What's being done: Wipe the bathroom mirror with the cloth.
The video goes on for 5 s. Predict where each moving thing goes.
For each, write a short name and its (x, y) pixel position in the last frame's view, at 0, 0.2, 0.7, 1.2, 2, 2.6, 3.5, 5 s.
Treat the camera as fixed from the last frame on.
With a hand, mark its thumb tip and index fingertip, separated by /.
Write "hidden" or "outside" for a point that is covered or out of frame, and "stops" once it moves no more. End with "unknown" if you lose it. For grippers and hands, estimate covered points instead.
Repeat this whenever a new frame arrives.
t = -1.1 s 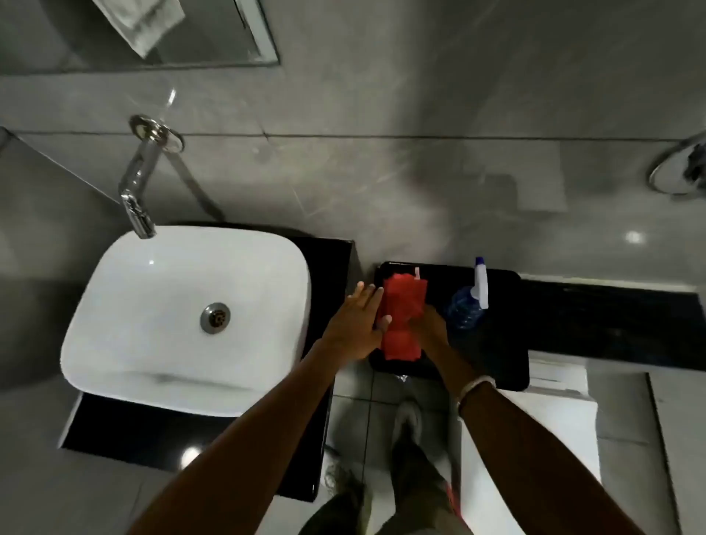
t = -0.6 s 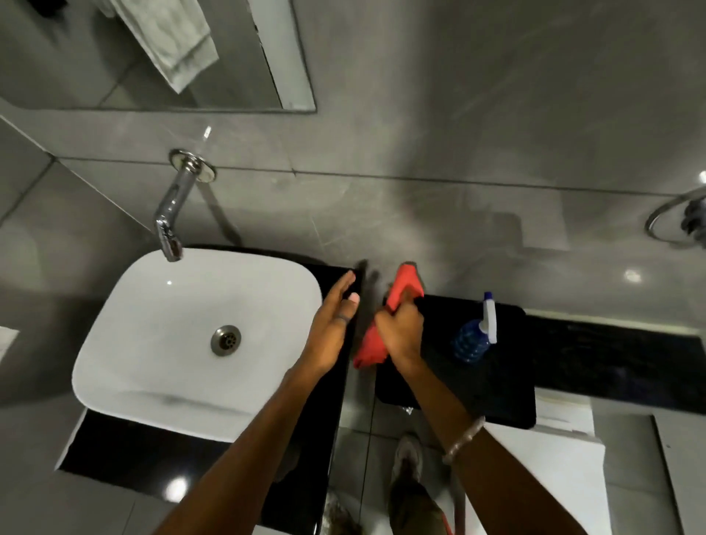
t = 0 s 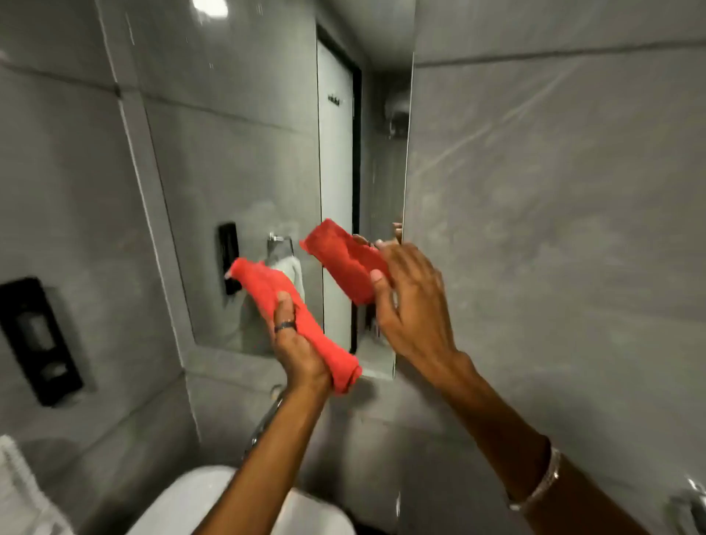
red folded cloth: (295, 321) (315, 137) (345, 41) (367, 53) (379, 96) (367, 259) (375, 238) (192, 66)
left hand: (283, 292)/(287, 281) (325, 104)/(271, 56) outside (405, 16)/outside (422, 71)/(396, 19) (395, 251)/(374, 217) (405, 221)/(386, 186) (202, 30)/outside
right hand: (380, 273)/(379, 244) (413, 115)/(427, 63) (431, 33)/outside (437, 48)/outside (432, 67)/(453, 2) (424, 217)/(441, 171) (437, 245)/(447, 200) outside

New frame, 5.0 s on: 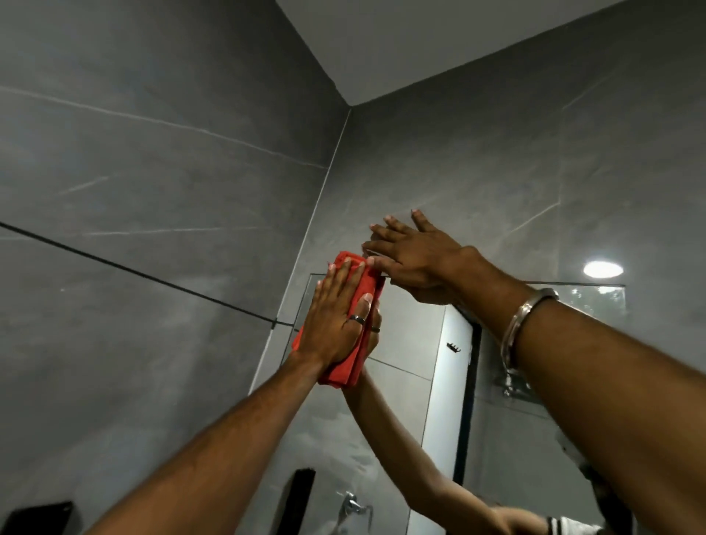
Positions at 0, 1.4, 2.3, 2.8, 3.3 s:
red folded cloth: (344, 319) outside outside outside (579, 425)
left hand: (365, 295)/(355, 260) outside/(250, 494) outside outside (659, 404)/(589, 333)
right hand: (367, 260)/(363, 241) outside outside outside (693, 417)/(690, 340)

